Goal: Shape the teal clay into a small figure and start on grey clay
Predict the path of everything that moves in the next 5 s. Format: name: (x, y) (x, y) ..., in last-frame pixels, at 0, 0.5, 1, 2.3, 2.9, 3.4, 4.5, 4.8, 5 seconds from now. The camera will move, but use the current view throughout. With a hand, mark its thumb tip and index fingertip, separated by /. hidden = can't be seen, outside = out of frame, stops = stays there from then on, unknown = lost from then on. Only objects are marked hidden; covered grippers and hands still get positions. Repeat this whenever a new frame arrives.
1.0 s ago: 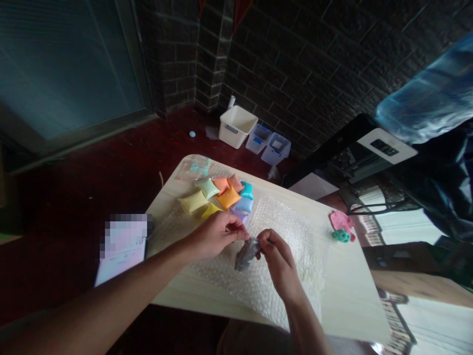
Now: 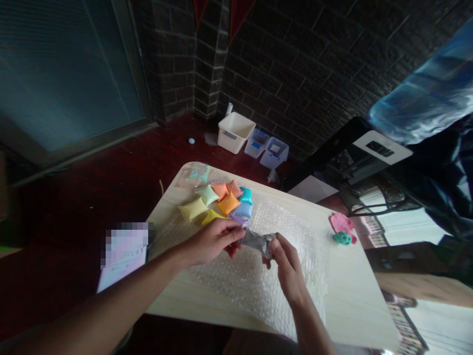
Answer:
grey clay packet: (256, 242) (254, 240) (252, 231) (261, 248) (251, 234) (243, 246) (229, 233) (238, 225) (244, 225)
left hand: (250, 233)/(243, 243) (244, 226)/(244, 235) (239, 218)/(241, 225) (252, 254)/(252, 233) (241, 233)/(244, 223) (235, 231)/(242, 226) (240, 228)/(237, 230) (245, 236)/(245, 228) (248, 243)/(242, 249)
right hand: (271, 239)/(267, 259) (269, 240)/(268, 262) (257, 244)/(258, 261) (284, 251)/(287, 286) (269, 235)/(259, 243) (251, 237)/(247, 258) (235, 245)/(236, 262) (245, 240)/(243, 258) (252, 235)/(249, 253)

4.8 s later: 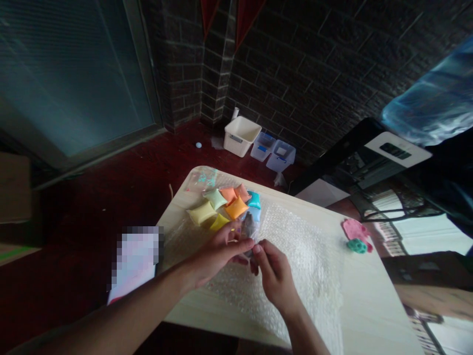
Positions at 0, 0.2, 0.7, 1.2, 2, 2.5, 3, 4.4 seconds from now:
grey clay packet: (248, 231) (254, 231) (254, 230) (252, 235) (255, 229) (262, 236) (256, 231) (256, 237)
left hand: (255, 242)/(254, 234) (258, 250)/(252, 255) (257, 250)/(249, 262) (247, 251)/(246, 263) (248, 248)/(239, 261) (257, 255)/(253, 256) (257, 258)/(246, 257) (254, 257)/(245, 263)
right hand: (255, 246)/(253, 265) (262, 242)/(259, 260) (247, 256)/(245, 264) (244, 256)/(248, 261) (249, 252)/(249, 259) (250, 260)/(258, 263) (253, 255)/(257, 260) (250, 257)/(247, 271)

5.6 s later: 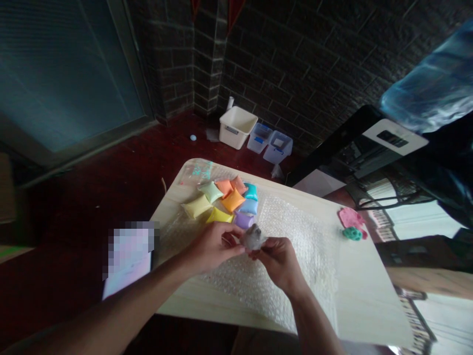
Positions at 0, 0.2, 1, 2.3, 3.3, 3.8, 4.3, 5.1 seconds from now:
grey clay packet: (253, 238) (248, 228) (255, 231) (246, 227) (248, 224) (256, 229) (250, 224) (251, 224)
left hand: (248, 250)/(250, 245) (248, 249)/(246, 252) (253, 256)/(252, 258) (250, 245)/(234, 259) (247, 244)/(241, 246) (252, 253)/(244, 248) (249, 245)/(242, 255) (246, 240)/(242, 250)

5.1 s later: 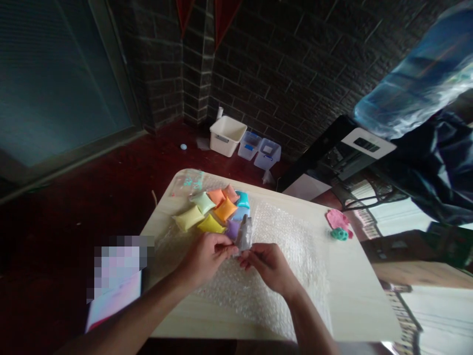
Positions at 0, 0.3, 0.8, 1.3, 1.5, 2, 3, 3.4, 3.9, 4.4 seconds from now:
grey clay packet: (245, 233) (244, 236) (243, 237) (243, 235) (241, 234) (248, 234) (244, 233) (244, 235) (245, 240) (246, 244)
left hand: (240, 249)/(236, 260) (243, 254)/(237, 261) (241, 248)/(238, 256) (242, 247)/(237, 256) (247, 252)/(246, 249) (249, 259)/(245, 260) (239, 253)/(235, 264) (243, 258)/(241, 262) (238, 257)/(237, 268) (241, 261)/(243, 255)
right hand: (242, 253)/(241, 266) (250, 247)/(242, 258) (248, 248)/(247, 254) (244, 247)/(245, 255) (246, 247)/(247, 249) (242, 256)/(243, 265) (240, 253)/(243, 266) (238, 257)/(244, 260) (234, 260)/(239, 271) (237, 262)/(244, 270)

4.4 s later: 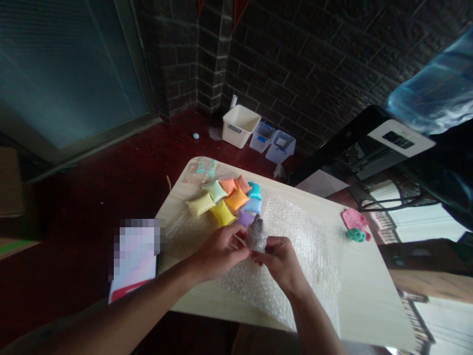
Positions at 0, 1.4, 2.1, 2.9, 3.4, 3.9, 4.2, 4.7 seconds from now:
grey clay packet: (257, 235) (262, 232) (251, 229) (254, 239) (253, 245) (245, 243) (246, 245) (249, 256)
left hand: (251, 251)/(253, 246) (248, 248)/(248, 252) (255, 256)/(244, 257) (254, 259)/(249, 252) (242, 258)/(234, 266) (246, 253)/(251, 239) (254, 258)/(251, 248) (249, 270)/(247, 248)
right hand: (247, 252)/(253, 260) (245, 252)/(257, 260) (251, 249)/(245, 259) (242, 257)/(249, 256) (256, 248)/(254, 234) (254, 240)/(258, 238) (259, 248)/(255, 239) (258, 259)/(251, 262)

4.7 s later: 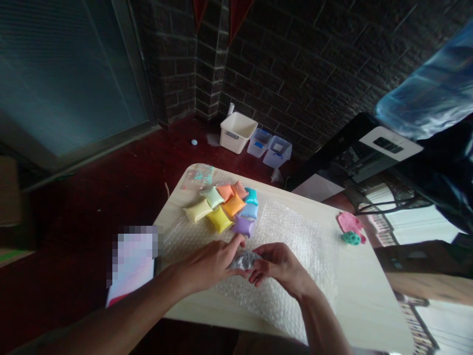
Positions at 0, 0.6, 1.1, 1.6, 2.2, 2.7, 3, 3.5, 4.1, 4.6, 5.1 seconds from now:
grey clay packet: (245, 260) (252, 245) (247, 238) (253, 237) (251, 233) (244, 249) (242, 241) (246, 239) (249, 236) (241, 241) (246, 243)
left hand: (246, 274)/(244, 252) (244, 241)/(235, 250) (236, 229)/(231, 241) (242, 229)/(232, 234) (238, 225)/(235, 227) (250, 254)/(246, 255) (249, 251)/(250, 242) (250, 247)/(250, 237) (249, 248)/(245, 250) (246, 257)/(249, 242) (255, 259)/(254, 251)
right hand: (253, 263)/(247, 266) (261, 251)/(259, 242) (254, 249)/(255, 239) (260, 249)/(258, 242) (260, 243)/(259, 234) (251, 257)/(249, 248) (252, 253)/(250, 245) (250, 245)/(251, 249) (255, 244)/(257, 247) (241, 254)/(245, 252) (250, 252)/(253, 255)

